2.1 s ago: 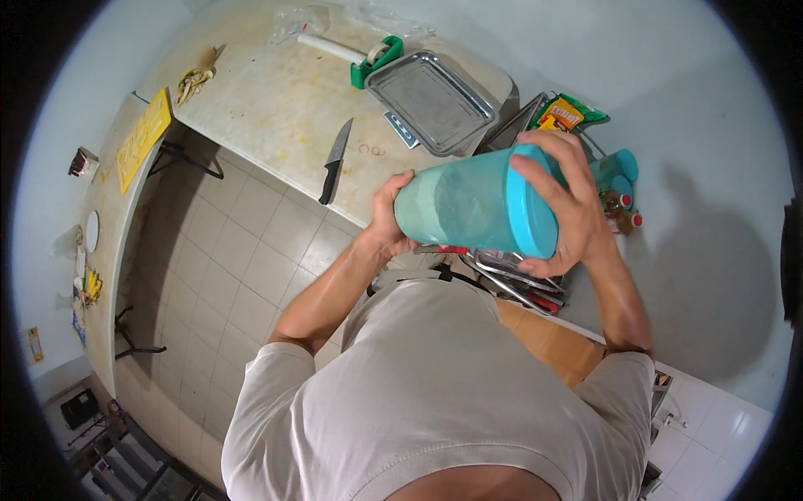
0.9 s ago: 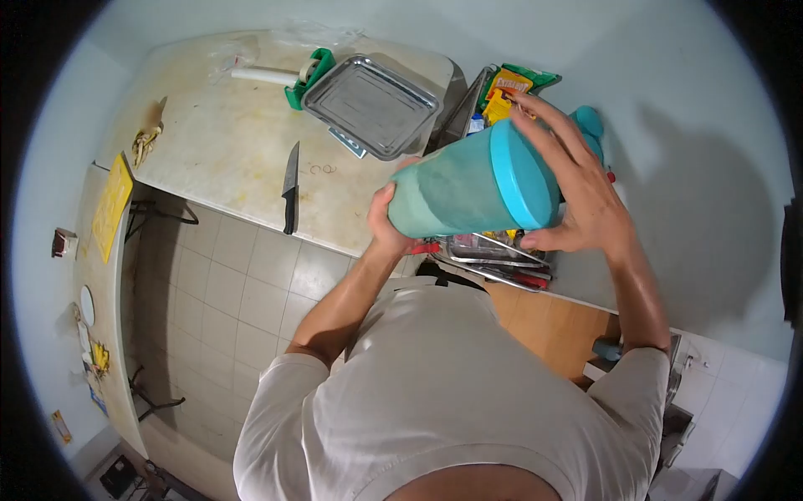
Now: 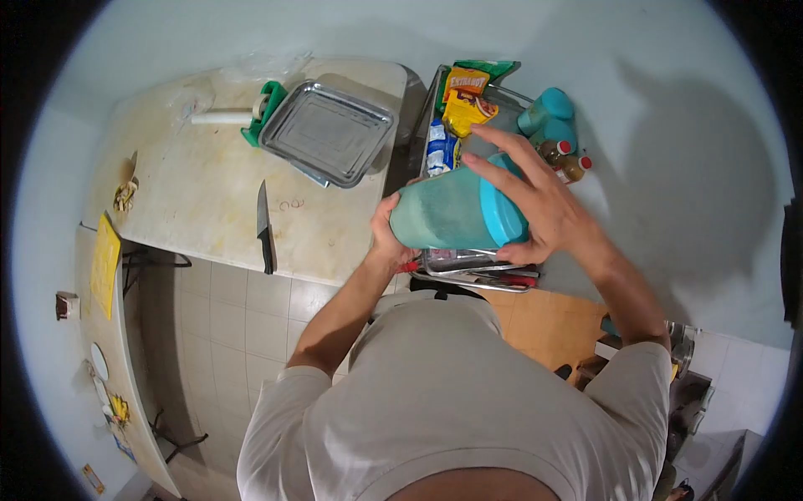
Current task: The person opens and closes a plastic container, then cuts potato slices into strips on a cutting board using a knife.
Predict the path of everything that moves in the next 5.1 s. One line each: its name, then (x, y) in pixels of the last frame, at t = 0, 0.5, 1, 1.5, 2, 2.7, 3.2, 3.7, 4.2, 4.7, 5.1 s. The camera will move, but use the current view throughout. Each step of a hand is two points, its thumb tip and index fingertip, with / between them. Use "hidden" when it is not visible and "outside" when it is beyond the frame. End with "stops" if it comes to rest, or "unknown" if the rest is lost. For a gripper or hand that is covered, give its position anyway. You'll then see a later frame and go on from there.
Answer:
teal plastic container with lid: (458, 209) (503, 121) (523, 87) (516, 103) stops
teal plastic container of white powder: (543, 113) (543, 113) (543, 113) (543, 113) (545, 106) (543, 110) (346, 292) (363, 266) (375, 293) (378, 275) (411, 270)
round blue container lid: (557, 104) (557, 104) (557, 104) (557, 104) (550, 97) (579, 68) (351, 269) (433, 221) (441, 295) (441, 259) (598, 247)
left hand: (388, 192)/(430, 182) (446, 128)/(474, 122) (408, 211)/(407, 205) (400, 245)/(398, 237) (388, 263)/(386, 257) (413, 232)/(390, 161) (324, 248)/(385, 229) (296, 264)/(354, 241) (322, 252)/(377, 242) (323, 239)/(380, 233) (322, 241)/(378, 229)
right hand: (496, 250)/(471, 153) (534, 103)/(531, 63) (526, 88)/(530, 54) (534, 106)/(539, 66) (549, 117)/(551, 82) (572, 107)/(556, 25) (406, 292)/(317, 203) (449, 316)/(359, 202) (465, 306)/(405, 310) (472, 320)/(430, 192) (596, 271)/(604, 127)

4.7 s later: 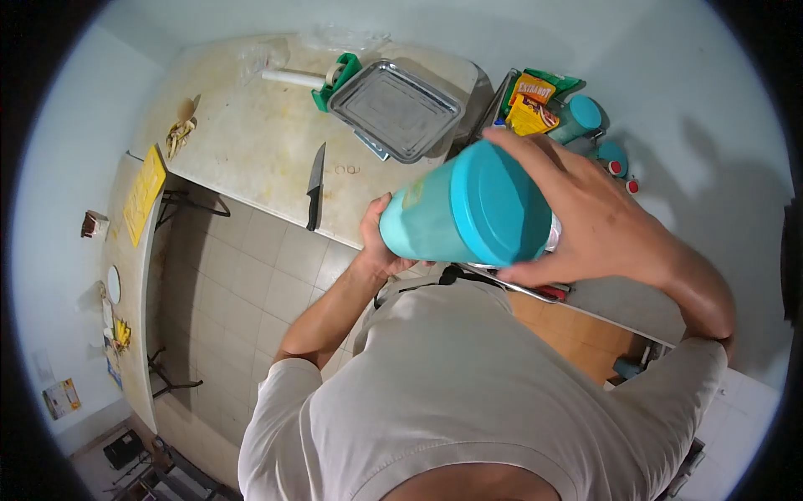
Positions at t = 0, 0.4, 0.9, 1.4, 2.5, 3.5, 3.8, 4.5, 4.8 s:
teal plastic container of white powder: (437, 215) (461, 234) (480, 257) (452, 212) (431, 226) (455, 198) (466, 210) (630, 93) (634, 107)
round blue container lid: (502, 203) (638, 194) (665, 232) (518, 203) (490, 217) (515, 185) (517, 197) (666, 79) (645, 90)
left hand: (382, 190)/(436, 199) (380, 194)/(434, 196) (361, 173)/(423, 163) (374, 193)/(426, 189) (373, 224)/(403, 202) (402, 208)/(409, 175) (418, 190)/(463, 196) (533, 122)/(530, 116) (486, 179)/(490, 171)
right hand: (517, 276)/(500, 145) (639, 219)/(644, 97) (627, 205)/(671, 140) (548, 252)/(507, 152) (480, 263)/(493, 191) (496, 160)/(498, 167) (514, 245)/(484, 170) (651, 91)/(662, 59) (635, 98)/(653, 78)

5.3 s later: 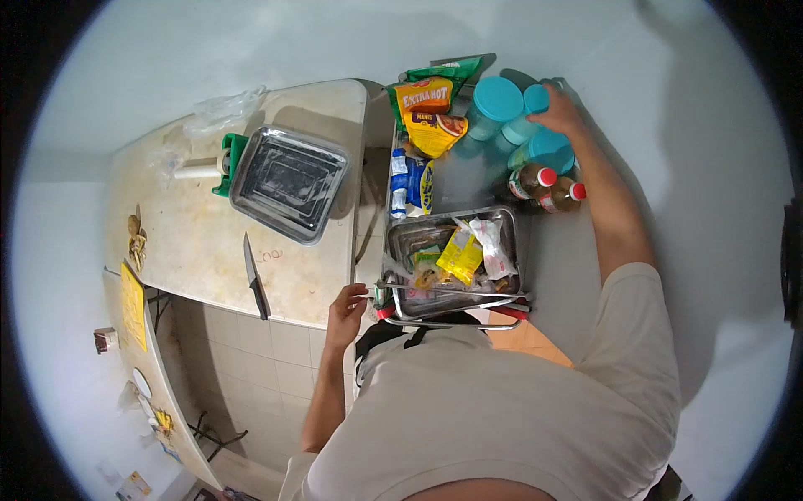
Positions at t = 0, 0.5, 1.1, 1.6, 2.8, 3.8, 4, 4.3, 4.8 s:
teal lidded container of pale flour: (546, 152) (530, 148) (514, 173) (260, 400) (221, 427) (216, 470) (222, 452) (295, 380) (494, 165)
left hand: (364, 302)/(363, 287) (348, 310)/(347, 296) (359, 306)/(355, 277) (247, 384)/(270, 332) (242, 434)/(205, 381) (224, 463)/(200, 411) (220, 440)/(204, 390) (266, 357)/(301, 332) (350, 297)/(347, 274)
right hand: (528, 117)/(545, 82) (527, 161)/(561, 131) (550, 192)/(583, 91) (275, 432)/(222, 387) (238, 466)/(196, 398) outside/(189, 478) (250, 481)/(190, 466) (305, 428)/(254, 386) (520, 175)/(541, 74)

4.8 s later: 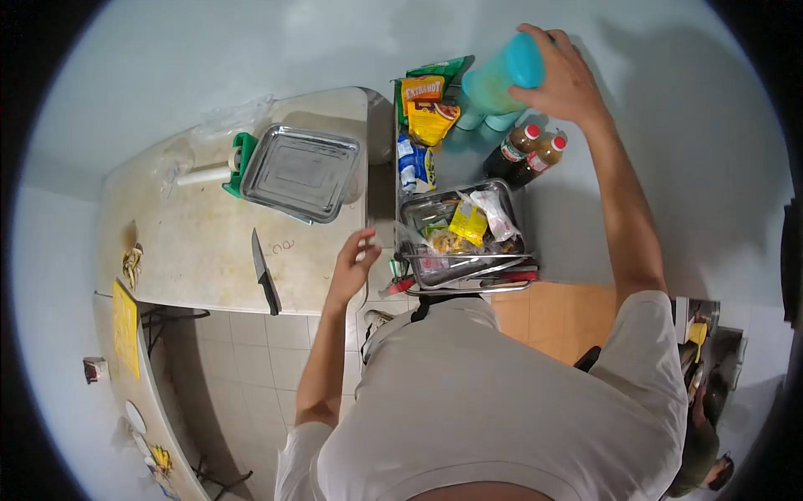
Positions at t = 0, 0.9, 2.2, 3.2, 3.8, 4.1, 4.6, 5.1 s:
teal lidded container of pale flour: (504, 75) (523, 118) (524, 121) (524, 121) (524, 121) (524, 121) (524, 121) hidden
black-handled kitchen knife: (263, 272) (263, 272) (264, 272) (356, 327) (396, 361) (402, 362) (431, 386) (464, 450)
left hand: (378, 251)/(373, 232) (367, 315)/(359, 307) (278, 299)/(270, 302) (334, 369)/(335, 356) (370, 388)/(370, 378) (388, 397)/(388, 389) (414, 428)/(412, 421) (452, 462)/(450, 455)
right hand: (519, 86)/(520, 27) (523, 123)/(534, 89) (331, 345)/(332, 326) (348, 348)/(354, 351) (393, 390)/(394, 395) (410, 397)/(419, 396) (444, 414)/(448, 410) (485, 466)/(487, 462)

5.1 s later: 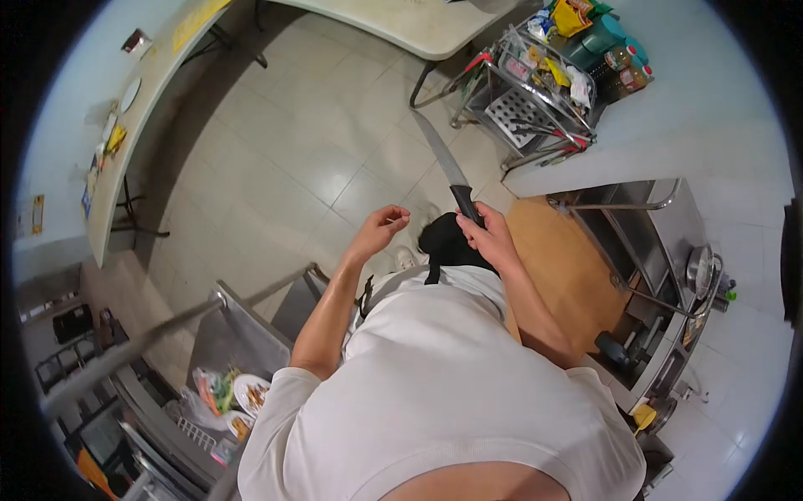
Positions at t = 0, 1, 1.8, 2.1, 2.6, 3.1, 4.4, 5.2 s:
black-handled kitchen knife: (453, 173) (489, 373) (433, 459) (393, 485) outside outside outside outside
left hand: (407, 221)/(410, 216) (481, 391)/(477, 384) (445, 463)/(443, 458) (414, 483)/(411, 479) (391, 500)/(388, 497) outside outside outside
right hand: (459, 217)/(461, 222) (511, 390)/(509, 385) (458, 461)/(462, 458) (420, 485)/(422, 480) outside outside outside outside

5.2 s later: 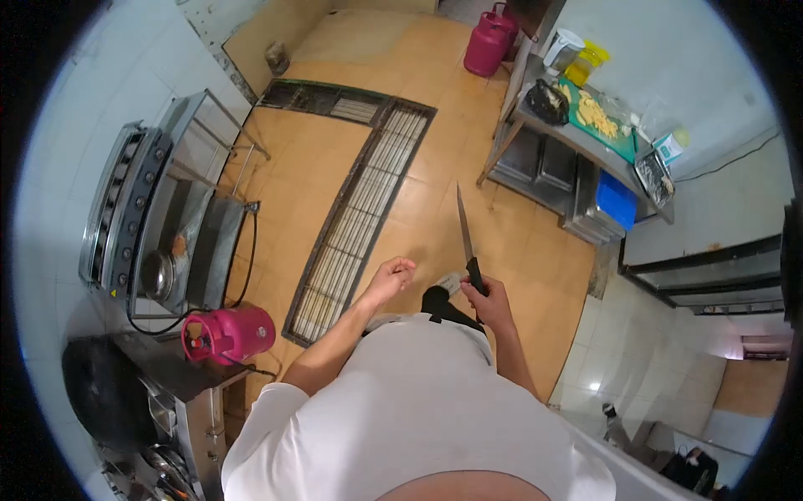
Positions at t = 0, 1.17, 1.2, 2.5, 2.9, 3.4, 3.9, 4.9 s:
black-handled kitchen knife: (469, 247) (606, 128) (604, 125) (593, 116) stops
left hand: (411, 275)/(414, 269) (579, 128)/(581, 118) (578, 129)/(580, 118) (581, 127)/(587, 112) (582, 125)/(587, 112) (582, 128)/(586, 113) (582, 127)/(584, 112) (575, 142)/(574, 127)
right hand: (463, 285)/(463, 288) (612, 144)/(612, 140) (611, 143)/(611, 136) (607, 135)/(600, 120) (606, 138)/(598, 123) stops

